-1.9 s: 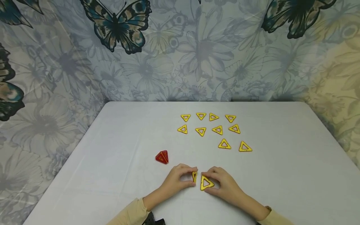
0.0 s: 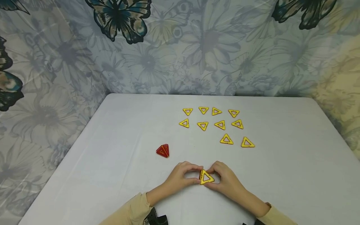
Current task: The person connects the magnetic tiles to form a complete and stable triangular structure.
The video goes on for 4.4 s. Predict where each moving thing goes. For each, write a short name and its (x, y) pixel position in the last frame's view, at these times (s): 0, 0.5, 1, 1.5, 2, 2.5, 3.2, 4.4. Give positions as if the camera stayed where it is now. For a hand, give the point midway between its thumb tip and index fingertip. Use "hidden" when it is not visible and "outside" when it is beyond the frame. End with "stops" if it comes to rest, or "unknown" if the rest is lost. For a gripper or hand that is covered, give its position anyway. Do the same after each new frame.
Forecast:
yellow and red triangular magnetic tile: (226, 140) (226, 140) (226, 140) (226, 140) (226, 142) (227, 141) (223, 150) (212, 172)
right hand: (211, 180) (218, 168) (223, 150) (232, 140) (230, 141) (230, 140) (225, 150) (215, 174)

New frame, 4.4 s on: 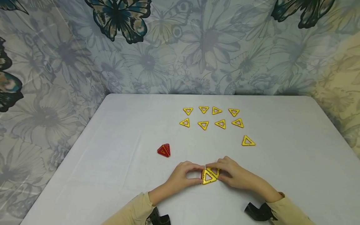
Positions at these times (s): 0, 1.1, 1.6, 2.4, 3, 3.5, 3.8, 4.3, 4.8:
yellow and red triangular magnetic tile: (208, 178) (207, 180) (207, 182) (206, 181) (206, 181) (206, 181) (206, 181) (206, 180) (207, 185)
yellow and red triangular magnetic tile: (214, 171) (211, 173) (210, 176) stops
right hand: (217, 172) (219, 178) (217, 182) (215, 180) stops

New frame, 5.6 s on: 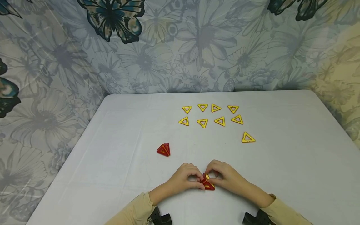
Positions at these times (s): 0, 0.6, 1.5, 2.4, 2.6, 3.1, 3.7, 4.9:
yellow and red triangular magnetic tile: (208, 186) (208, 186) (208, 185) (202, 182) (203, 181) (203, 181) (203, 179) (203, 177)
yellow and red triangular magnetic tile: (204, 182) (204, 182) (203, 181) (201, 178) (201, 178) (201, 177) (203, 176) (203, 174)
yellow and red triangular magnetic tile: (206, 178) (206, 178) (206, 176) (201, 175) (201, 174) (202, 173) (203, 172) (203, 170)
yellow and red triangular magnetic tile: (247, 138) (247, 138) (247, 138) (247, 138) (247, 138) (247, 138) (249, 140) (244, 145)
left hand: (209, 186) (209, 186) (210, 182) (207, 183) (207, 183) (207, 182) (209, 180) (208, 177)
right hand: (211, 179) (212, 179) (214, 177) (251, 139) (255, 137) (255, 139) (253, 144) (246, 145)

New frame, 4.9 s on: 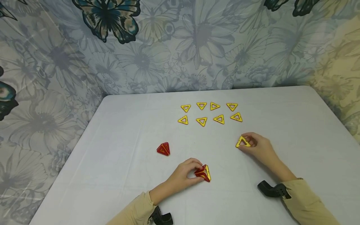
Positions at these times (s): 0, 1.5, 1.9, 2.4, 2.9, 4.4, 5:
yellow and red triangular magnetic tile: (243, 142) (217, 169) (214, 172) (213, 172) (211, 172) (207, 173) (206, 170)
right hand: (246, 143) (218, 171) (215, 173) (215, 173) stops

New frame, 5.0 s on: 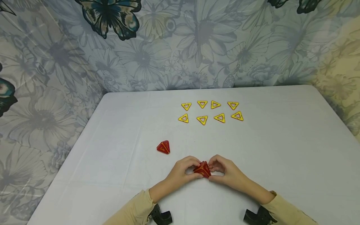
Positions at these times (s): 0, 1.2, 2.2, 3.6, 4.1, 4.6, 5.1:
yellow and red triangular magnetic tile: (202, 172) (203, 167) (181, 147) (174, 146) stops
yellow and red triangular magnetic tile: (202, 169) (204, 166) (182, 146) (175, 145) stops
yellow and red triangular magnetic tile: (201, 166) (203, 163) (182, 144) (175, 142) stops
yellow and red triangular magnetic tile: (206, 169) (207, 167) (185, 147) (178, 145) stops
left hand: (207, 173) (206, 172) (186, 154) (203, 168) stops
right hand: (213, 173) (214, 168) (214, 168) (214, 164) (229, 137) (224, 119) (236, 115)

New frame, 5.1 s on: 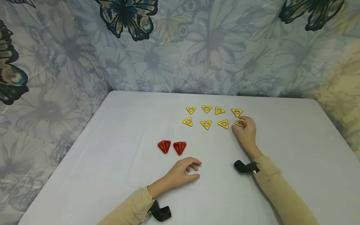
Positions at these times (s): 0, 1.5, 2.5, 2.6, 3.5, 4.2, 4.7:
yellow and red triangular magnetic tile: (241, 124) (238, 140) (210, 170) (206, 172) (197, 170) stops
right hand: (241, 122) (242, 142) (212, 170) (208, 173) (200, 170) (234, 132) (233, 124)

